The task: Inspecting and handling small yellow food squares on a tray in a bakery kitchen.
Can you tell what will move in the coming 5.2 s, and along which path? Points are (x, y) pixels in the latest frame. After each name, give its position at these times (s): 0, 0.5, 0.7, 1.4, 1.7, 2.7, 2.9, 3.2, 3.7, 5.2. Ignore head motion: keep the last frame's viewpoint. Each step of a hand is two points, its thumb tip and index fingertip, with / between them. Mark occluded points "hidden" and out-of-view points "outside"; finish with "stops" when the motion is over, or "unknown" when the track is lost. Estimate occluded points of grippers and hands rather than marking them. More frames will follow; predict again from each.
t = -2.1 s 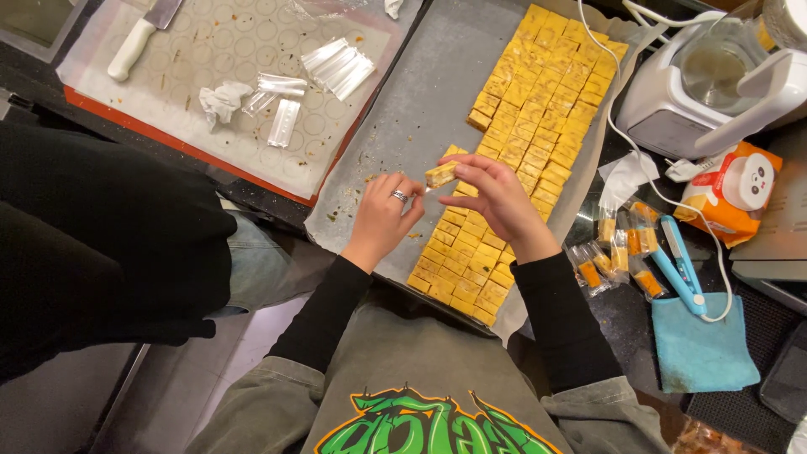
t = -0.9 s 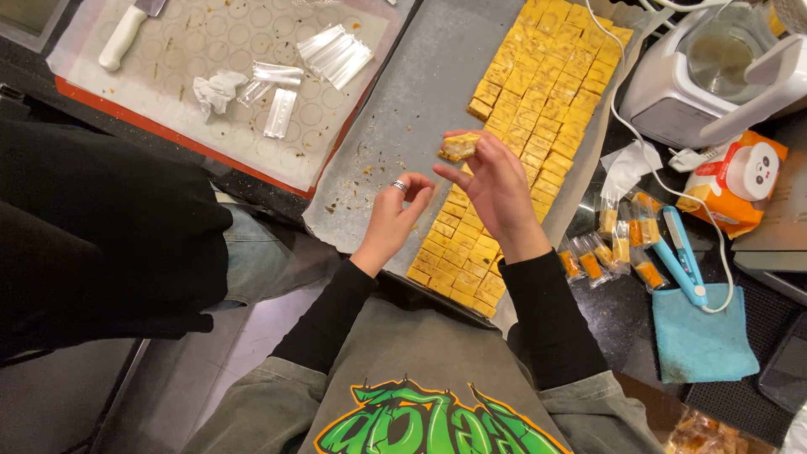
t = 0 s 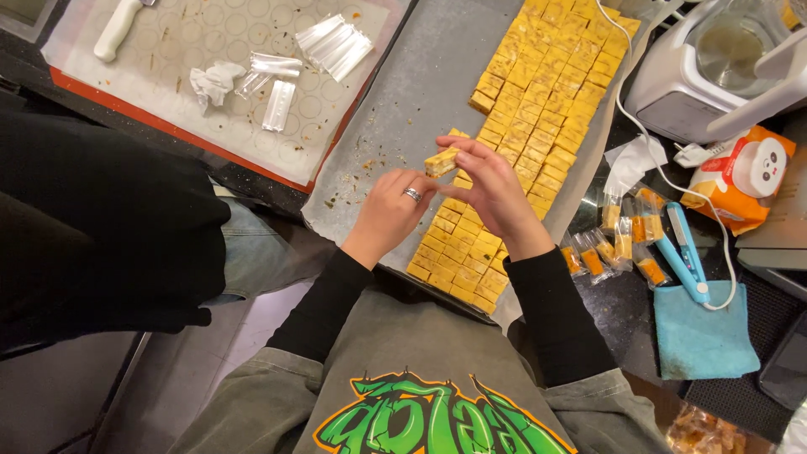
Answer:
yellow nougat piece: (441, 161) (452, 168) (451, 167) (439, 184) (441, 198) (545, 245) (584, 219) (582, 211) (580, 198) (580, 198)
yellow nougat piece: hidden (460, 142) (460, 142) (460, 142) (460, 142) (460, 142) (460, 142) (460, 142) (460, 142) (429, 149)
clear plastic wrapper: (432, 180) (431, 177) (431, 176) (432, 187) (441, 198) (546, 245) (586, 219) (583, 212) (579, 201) (579, 201)
left hand: (431, 190)/(432, 189) (414, 175)/(419, 174) (416, 177)/(422, 175) (426, 181)/(431, 180) (432, 194)/(440, 195) (567, 263)/(562, 212) (540, 212)/(518, 164) (300, 101)/(284, 91) (276, 104)/(272, 100) (330, 116)/(333, 114)
right hand: (459, 155)/(447, 154) (471, 163)/(460, 163) (469, 164)/(459, 164) (441, 192)/(449, 179) (447, 200)/(450, 172) (616, 219)/(586, 198) (650, 208)/(635, 190) (598, 202)/(617, 195) (460, 147)/(469, 132) (422, 166)/(436, 138)

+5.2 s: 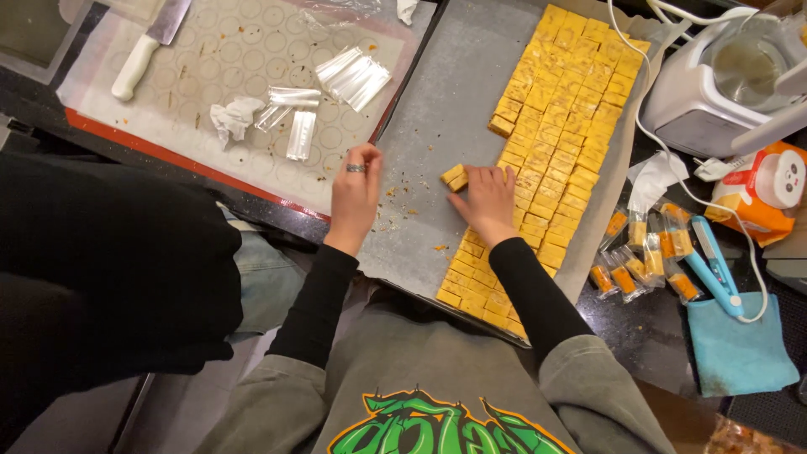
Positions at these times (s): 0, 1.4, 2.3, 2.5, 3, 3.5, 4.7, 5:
yellow nougat piece: (459, 180) (452, 194) (479, 196) (491, 190) (499, 197) (493, 205) (467, 236) (519, 235)
clear plastic wrapper: hidden (397, 199) (444, 196) (454, 196) (468, 190) (468, 201) (472, 234) (499, 227)
left hand: (373, 159)/(376, 156) (400, 209)/(401, 206) (445, 206)/(447, 205) (456, 205)/(457, 206) (472, 201)/(471, 199) (473, 198)/(469, 198) (499, 258)/(486, 238) (535, 243)/(504, 212)
right hand: (453, 197)/(466, 170) (436, 207)/(458, 167) (499, 202)/(490, 185) (507, 205)/(509, 182) (526, 210)/(525, 192) (520, 218)/(518, 201) (491, 242)/(490, 198) (557, 187)/(548, 166)

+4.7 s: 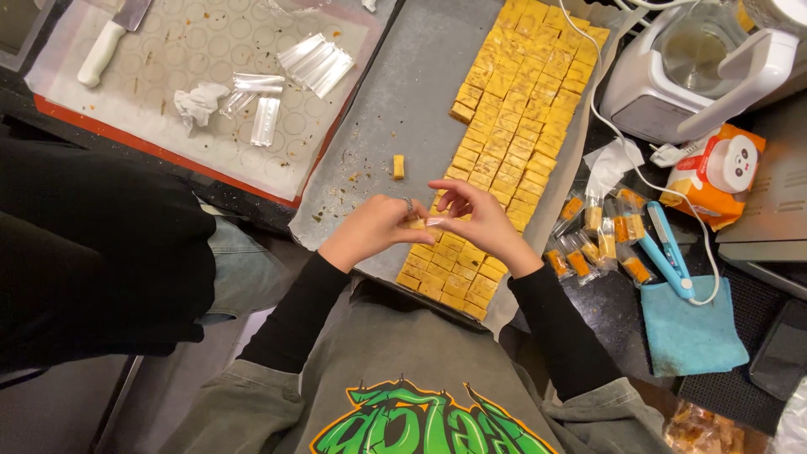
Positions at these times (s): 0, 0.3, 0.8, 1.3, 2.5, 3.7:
yellow nougat piece: (419, 223) (466, 223) (554, 222) (656, 221) stops
yellow nougat piece: (398, 166) (398, 166) (398, 166) (398, 166) (421, 175) (450, 194)
clear plastic wrapper: (426, 222) (455, 216) (545, 216) (656, 217) stops
clear plastic wrapper: hidden hidden hidden hidden (391, 179) (433, 192)
left hand: (433, 242)/(425, 223) (471, 228)/(443, 198) (272, 123)/(262, 116) (259, 121)/(261, 119) (382, 181)/(385, 180) (429, 196)/(432, 194)
right hand: (429, 227)/(430, 184) (490, 172)/(484, 152) (610, 178)/(625, 172) (403, 180)/(410, 167) (435, 182)/(432, 170) (462, 205)/(460, 189)

